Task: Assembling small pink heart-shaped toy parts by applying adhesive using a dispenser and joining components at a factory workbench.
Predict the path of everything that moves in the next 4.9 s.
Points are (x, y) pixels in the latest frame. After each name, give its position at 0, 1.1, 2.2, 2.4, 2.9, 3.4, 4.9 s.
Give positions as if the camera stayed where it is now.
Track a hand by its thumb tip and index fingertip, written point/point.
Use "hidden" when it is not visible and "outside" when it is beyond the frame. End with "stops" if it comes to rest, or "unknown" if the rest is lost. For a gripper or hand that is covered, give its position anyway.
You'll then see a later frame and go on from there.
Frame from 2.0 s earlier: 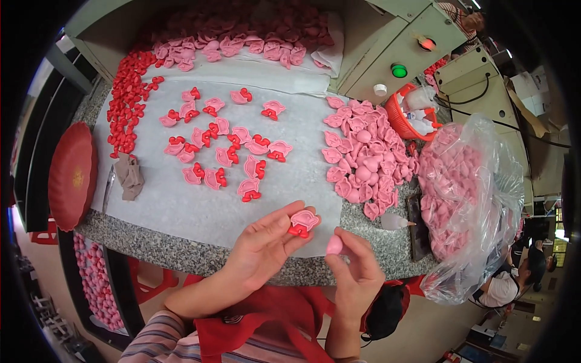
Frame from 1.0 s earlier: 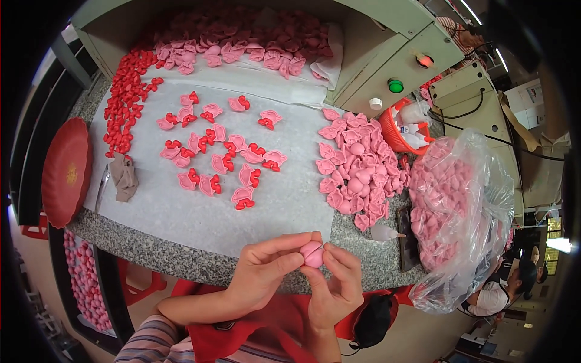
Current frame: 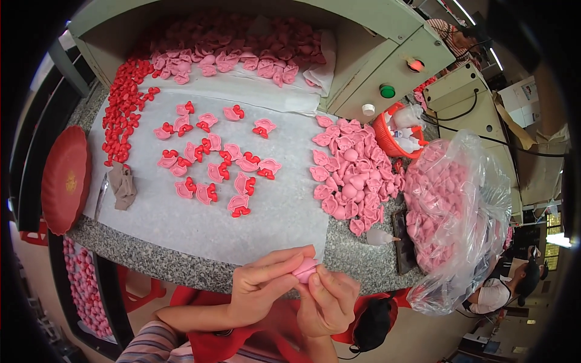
pink toy half with red feet: (303, 267) (297, 273) hidden hidden (273, 268) (269, 271) (268, 259)
plain pink toy shell: (307, 272) (298, 277) hidden hidden (273, 270) (269, 273) (262, 258)
left hand: (290, 280)/(302, 258) (283, 285)/(292, 269) (289, 255)/(298, 243) (285, 251)/(297, 238) (274, 281)/(276, 257) (272, 283)/(266, 263) (258, 267)/(269, 240)
right hand: (296, 279)/(308, 274) (291, 285)/(297, 285) (296, 262)/(305, 251) (289, 258)/(299, 248) (274, 277)/(284, 262) (274, 280)/(281, 265) (262, 274)/(281, 261)

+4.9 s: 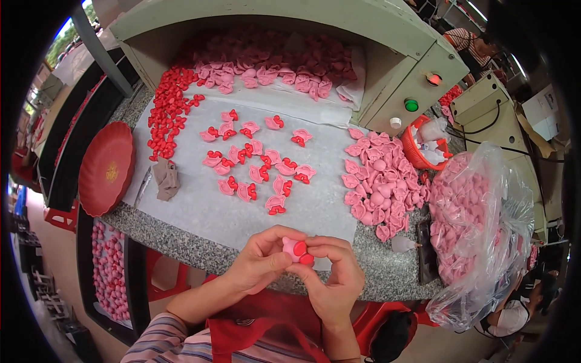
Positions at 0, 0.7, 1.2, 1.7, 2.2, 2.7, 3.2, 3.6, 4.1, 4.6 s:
pink toy half with red feet: (298, 251) (295, 252) (288, 234) (293, 236) (288, 251) (289, 253) (290, 245) (294, 247) stops
left hand: (288, 257)/(300, 235) (289, 259)/(292, 242) (269, 229)/(292, 230) (275, 237)/(295, 225) (289, 268)/(293, 240) (290, 271)/(294, 245) (289, 260)/(296, 236) (287, 257)/(300, 237) (288, 256)/(298, 241) (292, 257)/(302, 236)
right hand: (291, 265)/(310, 253) (293, 263)/(306, 248) (282, 254)/(303, 248) (299, 249)/(309, 245) (295, 259)/(304, 251) stops

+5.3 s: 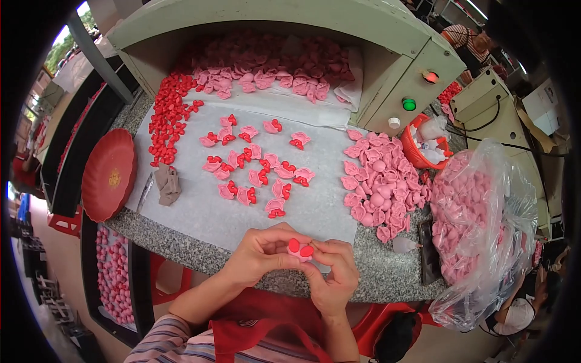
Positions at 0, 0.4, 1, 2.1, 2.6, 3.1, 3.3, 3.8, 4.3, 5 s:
pink toy half with red feet: (300, 250) (302, 250) (301, 257) (215, 235) (252, 254) (118, 166) (120, 170) (125, 184) stops
plain pink toy shell: (300, 254) (297, 250) (296, 255) (214, 232) (251, 251) (118, 165) (119, 170) (125, 184) stops
pink toy half with red feet: (274, 208) (274, 208) (274, 208) (274, 208) (274, 208) (274, 208) (274, 208) (278, 211) (304, 233) (307, 250)
translucent glue squeeze bottle: (404, 245) (404, 245) (404, 245) (404, 245) (404, 245) (404, 245) (404, 245) (406, 245) (393, 260) (340, 302)
left hand: (297, 263)/(308, 237) (297, 262)/(301, 233) (293, 262)/(302, 246) (203, 222)/(215, 214) (248, 244)/(264, 235) (123, 163)/(117, 156) (123, 166)/(120, 159) (272, 205)/(270, 202) (297, 219)/(309, 218) (288, 242)/(308, 231)
right hand: (298, 263)/(311, 252) (298, 263)/(313, 245) (291, 262)/(307, 245) (295, 266)/(298, 253) (266, 266)/(273, 250) (274, 270)/(276, 264) (353, 270)/(362, 263) (398, 242)/(413, 239) (384, 255)/(394, 248) (328, 305)/(362, 289)

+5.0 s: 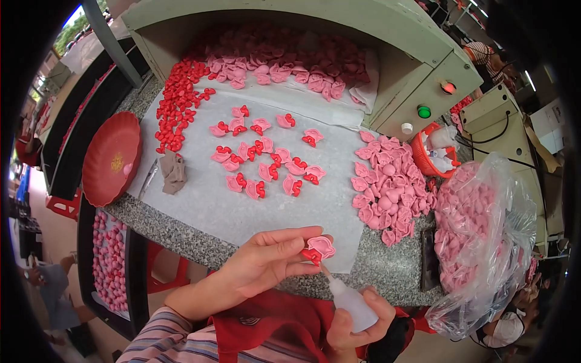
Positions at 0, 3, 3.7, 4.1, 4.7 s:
translucent glue squeeze bottle: (352, 305) (349, 305) (362, 304) (375, 300) (380, 299)
right hand: (334, 306)/(369, 292) (318, 304)/(341, 298) (326, 302)/(345, 297) (333, 302)/(350, 296) (336, 299)/(352, 297)

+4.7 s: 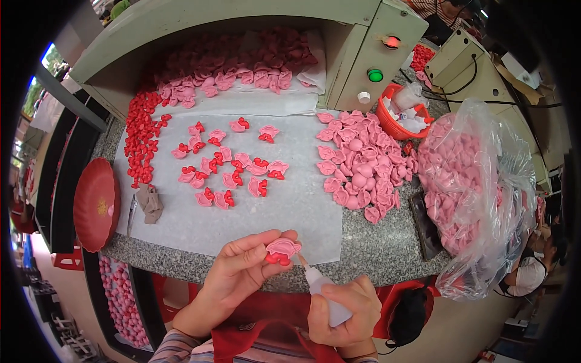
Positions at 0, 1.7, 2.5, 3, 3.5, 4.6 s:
translucent glue squeeze bottle: (328, 296) (323, 295) (316, 303) (311, 305) (309, 304) (305, 302)
left hand: (260, 248)/(277, 230) (254, 244)/(270, 223) stops
right hand: (317, 293)/(329, 289) (314, 294)/(325, 285) (308, 300)/(318, 293) (301, 303)/(312, 292) (298, 301)/(308, 291) (293, 299)/(306, 287)

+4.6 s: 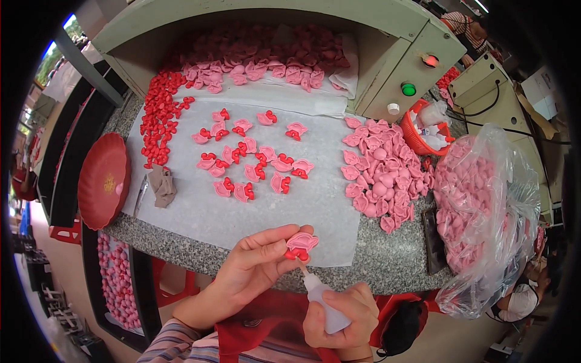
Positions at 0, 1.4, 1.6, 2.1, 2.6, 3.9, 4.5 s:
pink toy half with red feet: hidden (300, 242) (283, 232) (297, 238) (303, 240) (320, 255) (321, 258)
translucent glue squeeze bottle: (326, 304) (420, 235) stops
plain pink toy shell: hidden (369, 208) (347, 205) (340, 219) (347, 228) (326, 261) (326, 264)
right hand: (310, 299)/(328, 289) (366, 213)/(374, 209) (354, 212)/(362, 210) (350, 226)/(346, 213) (354, 239)/(348, 227) (319, 274)/(333, 259) (319, 273)/(330, 260)

